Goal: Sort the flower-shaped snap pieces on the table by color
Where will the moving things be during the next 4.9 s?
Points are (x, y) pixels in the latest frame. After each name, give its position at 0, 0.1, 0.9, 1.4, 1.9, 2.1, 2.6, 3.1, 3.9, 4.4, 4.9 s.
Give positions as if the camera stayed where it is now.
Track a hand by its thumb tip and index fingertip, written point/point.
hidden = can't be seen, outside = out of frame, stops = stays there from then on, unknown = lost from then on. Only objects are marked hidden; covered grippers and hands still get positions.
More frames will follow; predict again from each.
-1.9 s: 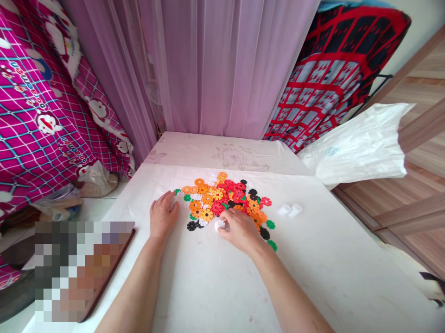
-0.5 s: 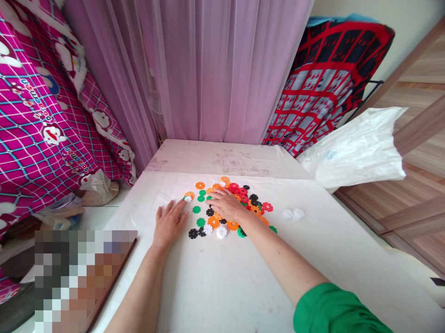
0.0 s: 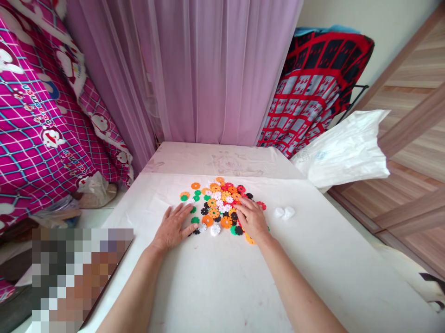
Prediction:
pile of mixed-color snap pieces: (224, 205) (224, 206) (237, 220) (226, 206) stops
black snap piece: (196, 231) (187, 230) (178, 230) stops
white snap piece: (202, 228) (202, 228) (203, 224) (211, 217) (217, 225) (217, 226) (214, 231) hidden hidden hidden hidden
white snap piece: hidden hidden hidden hidden hidden hidden hidden (190, 218) (216, 227) stops
left hand: (196, 225)/(193, 206) (198, 230)/(194, 207) (175, 222)/(177, 210) (188, 219)/(190, 208) (161, 208)/(161, 200) (162, 209)/(162, 200) (160, 211)/(163, 200) (162, 212)/(164, 201) (170, 209)/(172, 202) stops
right hand: (238, 210)/(232, 207) (241, 213)/(236, 210) (204, 231)/(202, 220) (212, 221)/(211, 216) (219, 229)/(218, 226) (220, 231)/(219, 228) (211, 220)/(208, 217) (188, 222)/(188, 217) (220, 233)/(218, 228) (229, 232)/(222, 233) (221, 235)/(212, 220)

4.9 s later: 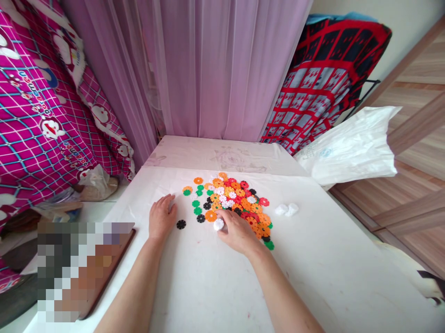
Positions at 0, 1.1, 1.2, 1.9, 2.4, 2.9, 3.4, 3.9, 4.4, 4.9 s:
white snap piece: (230, 203) (231, 203) (232, 204) (223, 217) (220, 223) (219, 224) (219, 224) (219, 224) hidden hidden
white snap piece: hidden hidden hidden hidden (226, 205) (226, 205) (226, 205) (226, 205) (221, 221) (219, 223)
right hand: (224, 230)/(215, 215) (233, 208)/(232, 202) (234, 208)/(233, 203) (226, 222)/(221, 213) (222, 227)/(218, 223) (231, 214)/(228, 214) (228, 208)/(226, 203) (227, 207)/(227, 206) (225, 225)/(223, 222) (219, 229)/(213, 216)

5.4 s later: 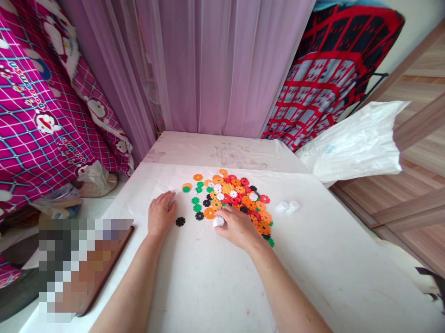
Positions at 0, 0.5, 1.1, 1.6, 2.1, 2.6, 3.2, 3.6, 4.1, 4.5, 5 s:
white snap piece: (234, 193) (233, 194) (235, 195) (220, 219) (219, 222) (219, 222) hidden hidden hidden hidden hidden
white snap piece: (220, 196) (220, 196) (220, 196) (220, 196) (220, 196) (220, 196) (221, 219) stops
right hand: (219, 226)/(215, 219) (231, 196)/(235, 194) (234, 195)/(235, 190) (221, 223)/(220, 218) (225, 215)/(224, 212) (220, 199)/(219, 197) (225, 222)/(222, 218) (228, 221)/(223, 220) (231, 230)/(220, 234) (236, 225)/(227, 228) (252, 196)/(252, 193)

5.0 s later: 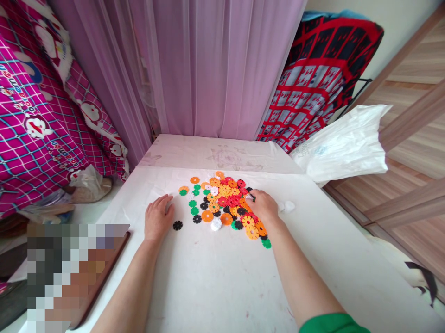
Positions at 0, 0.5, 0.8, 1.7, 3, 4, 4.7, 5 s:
white snap piece: (249, 196) (238, 199) (239, 200) (239, 198) (222, 217) (218, 223) (217, 223) hidden
white snap piece: hidden hidden hidden hidden (241, 199) (241, 199) (240, 198) (222, 218)
right hand: (249, 198)/(249, 195) (240, 200)/(236, 202) (252, 200)/(247, 198) (237, 198)/(240, 191) (223, 223)/(222, 218) (221, 228)/(213, 222) (238, 200)/(241, 200) (224, 223)/(223, 219)

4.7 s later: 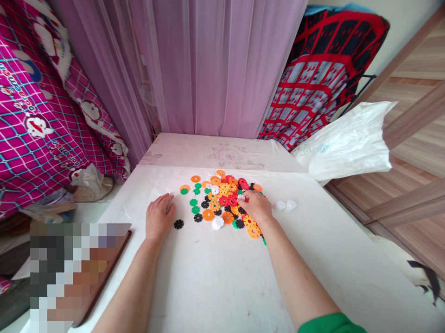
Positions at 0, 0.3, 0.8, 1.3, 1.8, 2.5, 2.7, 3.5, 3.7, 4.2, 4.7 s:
white snap piece: (241, 197) (224, 217) (219, 221) (218, 222) (218, 222) (218, 222) hidden hidden hidden hidden hidden
white snap piece: hidden hidden hidden hidden hidden (235, 207) (221, 218) (219, 222) stops
right hand: (240, 199)/(242, 199) (226, 222)/(225, 218) (223, 226)/(220, 218) (252, 198)/(248, 198) (247, 196)/(249, 195) (234, 207)/(233, 205) (224, 223)/(221, 218) (222, 229)/(220, 222) (231, 208)/(228, 208) (250, 190)/(245, 186) (246, 190)/(243, 188)

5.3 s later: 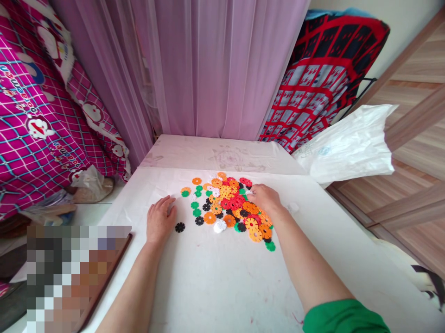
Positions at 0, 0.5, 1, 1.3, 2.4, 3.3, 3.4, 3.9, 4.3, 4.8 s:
white snap piece: (249, 192) (223, 222) (220, 226) (220, 226) (220, 226) (220, 226) (220, 226) hidden hidden hidden
white snap piece: hidden hidden hidden hidden hidden (226, 193) (228, 191) (222, 222) (220, 222) (220, 226)
right hand: (249, 195)/(249, 194) (228, 227)/(226, 224) (238, 226)/(232, 228) (233, 229)/(227, 233) (219, 196)/(217, 191) (227, 195)/(224, 188) (228, 194)/(227, 187) (226, 227)/(218, 217) (225, 225)/(219, 216) (224, 201)/(221, 197)

